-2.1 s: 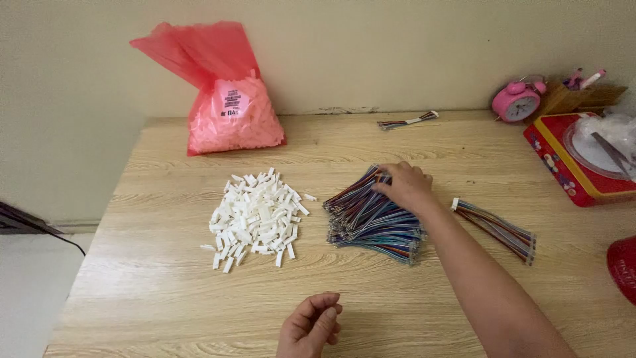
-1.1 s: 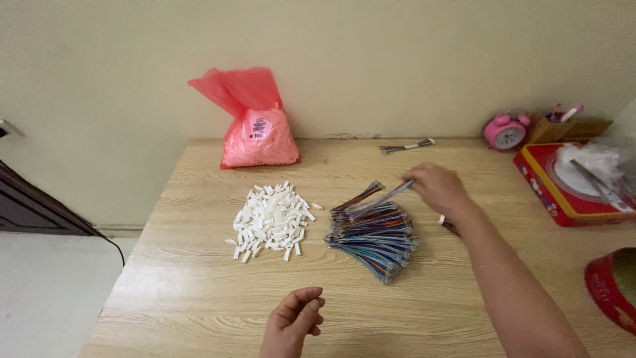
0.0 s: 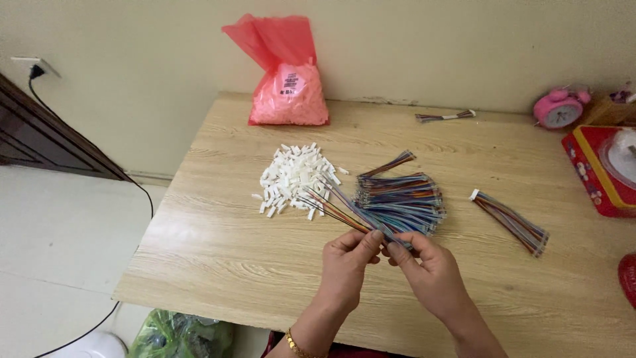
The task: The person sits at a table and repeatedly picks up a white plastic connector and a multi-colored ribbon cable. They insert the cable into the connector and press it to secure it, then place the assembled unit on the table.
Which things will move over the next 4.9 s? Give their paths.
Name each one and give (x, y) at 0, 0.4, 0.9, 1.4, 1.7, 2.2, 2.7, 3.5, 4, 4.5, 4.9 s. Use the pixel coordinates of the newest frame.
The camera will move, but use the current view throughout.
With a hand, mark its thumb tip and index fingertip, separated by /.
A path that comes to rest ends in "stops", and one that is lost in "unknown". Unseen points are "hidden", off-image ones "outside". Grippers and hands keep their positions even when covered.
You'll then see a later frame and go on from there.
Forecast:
multi-colored ribbon cable: (356, 218) (350, 217) (347, 220) (352, 227) (358, 233) (358, 237) (370, 224) (376, 231) (360, 245) (353, 244) (362, 247)
left hand: (376, 234)/(382, 243) (365, 231)/(370, 238) (368, 236)/(372, 241) (346, 226)/(350, 238) (311, 211)/(315, 213) (341, 221)/(344, 235) (351, 231)/(353, 240) (345, 237)/(349, 240) (346, 237)/(349, 241) (344, 238)/(344, 245) (313, 214)/(308, 214)
right hand: (391, 248)/(386, 245) (387, 244)/(380, 245) (382, 246)/(375, 245) (385, 253)/(379, 254) (394, 257)/(388, 261) (369, 243)/(364, 229) (355, 244)/(349, 243) (361, 251)/(360, 257) (359, 246)/(354, 246) (354, 249)/(351, 252) (367, 254)/(366, 258)

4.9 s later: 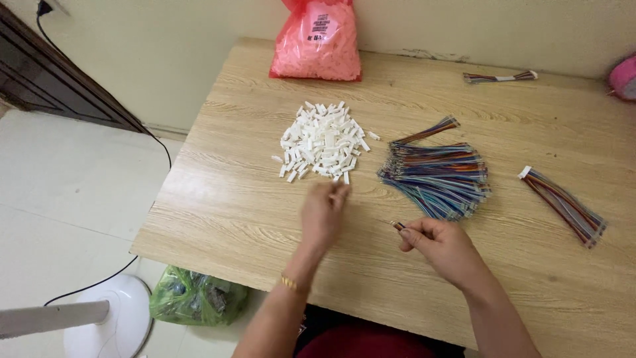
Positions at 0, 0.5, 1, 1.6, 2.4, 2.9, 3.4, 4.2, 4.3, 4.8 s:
multi-colored ribbon cable: (400, 228) (403, 228) (404, 224) (410, 225) (453, 238) (456, 239) (457, 235) stops
left hand: (348, 188)/(342, 188) (337, 183)/(332, 181) (371, 218)/(381, 196) (392, 235)/(407, 212) (378, 225)/(391, 210) (380, 229)/(392, 212) (381, 230)/(389, 211) stops

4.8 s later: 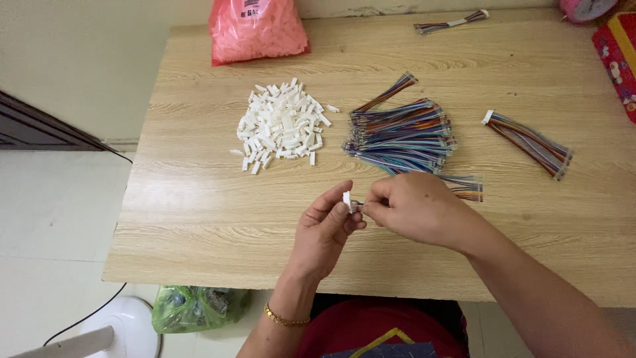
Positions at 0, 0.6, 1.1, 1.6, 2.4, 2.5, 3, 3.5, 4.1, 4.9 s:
right hand: (369, 209)/(375, 213) (366, 209)/(380, 211) (363, 210)/(371, 206) (363, 211)/(373, 207) (363, 209)/(374, 207) (360, 208)/(370, 205) (359, 206)/(366, 203) (365, 203)/(373, 204) (362, 207)/(372, 207) (357, 197)/(367, 199)

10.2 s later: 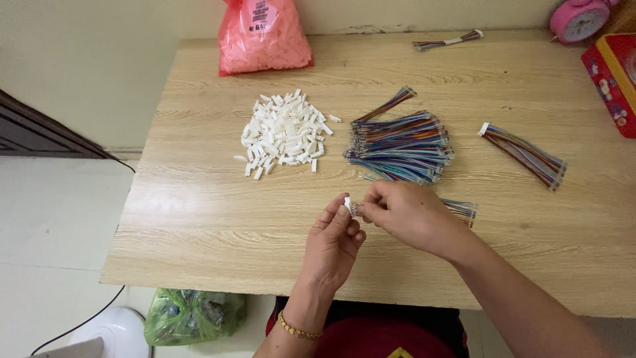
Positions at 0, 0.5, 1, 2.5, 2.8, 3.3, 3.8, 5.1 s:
multi-colored ribbon cable: (415, 209) (417, 206) (415, 211) (416, 208) (417, 207) (415, 204) (414, 204) (402, 209)
left hand: (343, 209)/(347, 196) (345, 207)/(350, 196) (345, 207)/(349, 196) (354, 214)/(357, 204) (350, 213)/(356, 204) (353, 211)/(359, 207) (348, 208)/(356, 204) (346, 216)/(352, 209)
right hand: (359, 208)/(372, 209) (361, 205)/(371, 208) (361, 214)/(371, 222) (366, 218)/(382, 222) (370, 212)/(377, 219) (364, 214)/(371, 221) (363, 213)/(371, 215) (361, 221)/(363, 211)

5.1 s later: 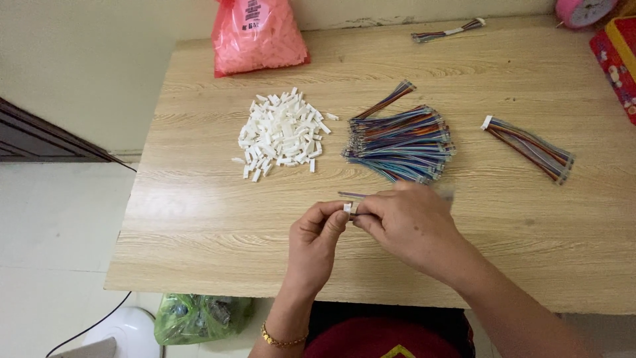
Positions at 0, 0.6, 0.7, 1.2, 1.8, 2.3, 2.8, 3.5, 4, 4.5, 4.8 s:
multi-colored ribbon cable: (399, 206) (392, 216) (373, 213) (370, 209) (371, 201) (358, 205) (354, 205) (380, 215) (368, 207) (370, 205) (379, 222)
white plastic connector: (348, 208) (342, 207) (322, 204) (311, 204) hidden hidden hidden hidden hidden hidden hidden
left hand: (344, 215)/(349, 208) (338, 215)/(343, 209) (319, 211)/(325, 203) (308, 207)/(306, 193) (383, 217)/(377, 208) (388, 217)/(389, 207) (376, 207)/(382, 209) (327, 191)/(333, 194) (314, 190)/(322, 192) (324, 196)/(331, 195) (354, 202)/(360, 204)
right hand: (358, 220)/(360, 210) (363, 222)/(364, 215) (387, 200)/(390, 187) (409, 201)/(406, 209) (399, 198)/(396, 199) (394, 209)/(391, 213) (390, 205)/(389, 207) (422, 207)/(419, 213) (410, 202)/(406, 204) (404, 205)/(401, 207) (366, 209)/(365, 204)

